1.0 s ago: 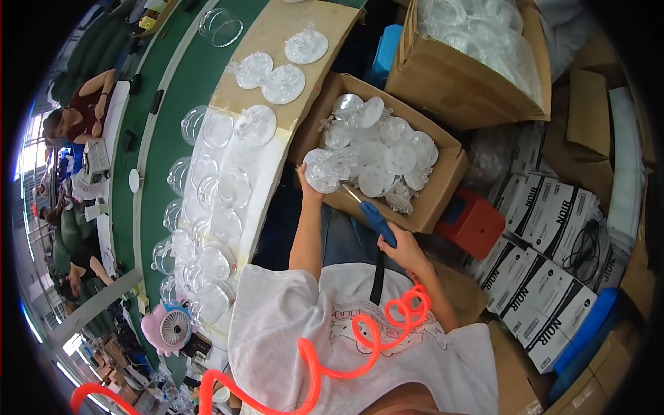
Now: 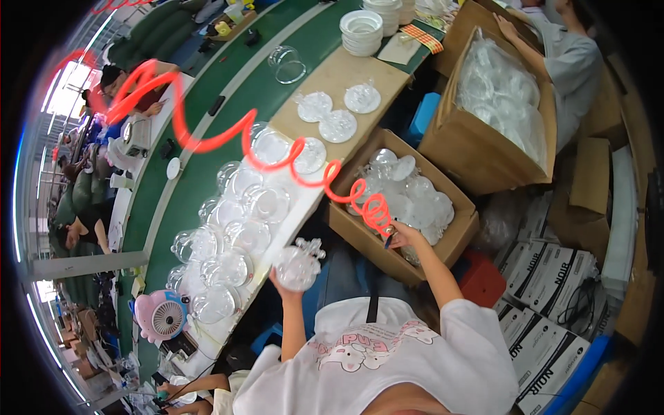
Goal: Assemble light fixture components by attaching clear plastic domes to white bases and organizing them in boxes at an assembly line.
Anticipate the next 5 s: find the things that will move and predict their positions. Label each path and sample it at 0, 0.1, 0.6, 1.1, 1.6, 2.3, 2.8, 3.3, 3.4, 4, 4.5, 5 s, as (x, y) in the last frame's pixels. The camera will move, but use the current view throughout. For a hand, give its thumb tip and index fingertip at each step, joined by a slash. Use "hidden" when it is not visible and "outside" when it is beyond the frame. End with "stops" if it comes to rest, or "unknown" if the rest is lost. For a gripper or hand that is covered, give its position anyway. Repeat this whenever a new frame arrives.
clear plastic disc with ornament: (298, 266) (279, 284) (240, 295) (218, 282) (212, 278) (252, 301) (290, 354) (271, 336) (271, 328) (312, 298) (305, 308) (306, 312)
white ring base: (361, 23) (361, 23) (361, 23) (361, 23) (357, 18) (373, 214) (302, 307) (241, 316) (241, 310) (297, 318) (299, 321) (297, 313)
blue air blow gun: (390, 238) (379, 228) (345, 206) (345, 206) (345, 206) hidden hidden hidden hidden hidden hidden hidden
left hand: (269, 269)/(287, 251) (251, 290)/(264, 268) (219, 304)/(225, 274) (201, 280)/(205, 246) (193, 248)/(197, 215) (220, 314)/(232, 269) (260, 361)/(277, 324) (253, 358)/(254, 309) (251, 353)/(253, 307) (292, 335)/(292, 326) (307, 332)/(302, 327) (293, 331)/(304, 327)
right hand: (384, 220)/(382, 234) (374, 213)/(374, 226) (350, 197)/(355, 197) (356, 40)/(357, 41) (352, 28)/(353, 28) (382, 178)/(372, 152) (286, 300)/(269, 307) (282, 331)/(252, 296) (292, 335)/(266, 302) (314, 271)/(315, 267) (310, 286)/(314, 281) (317, 292)/(321, 287)

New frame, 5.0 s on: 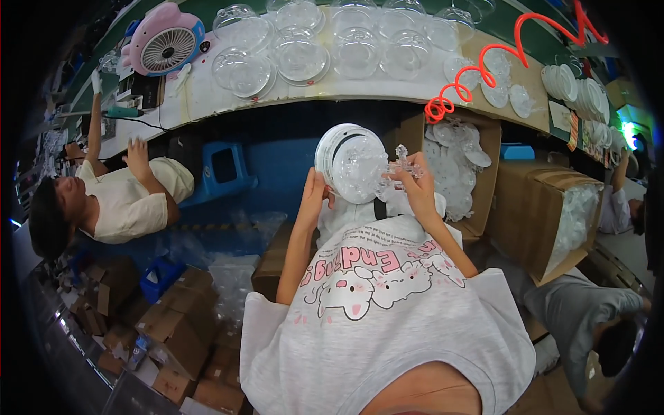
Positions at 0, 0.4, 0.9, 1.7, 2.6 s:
clear plastic disc with ornament: (363, 169) (368, 164) (372, 159) (366, 169) (372, 165)
left hand: (319, 172)/(330, 177) (318, 162)/(332, 166) (324, 159)/(335, 166) (324, 170)/(336, 171) (331, 169)/(342, 164)
right hand: (400, 168)/(404, 167) (410, 161)/(413, 159) (417, 153)/(418, 152) (400, 157)/(405, 153) (418, 163)/(397, 136)

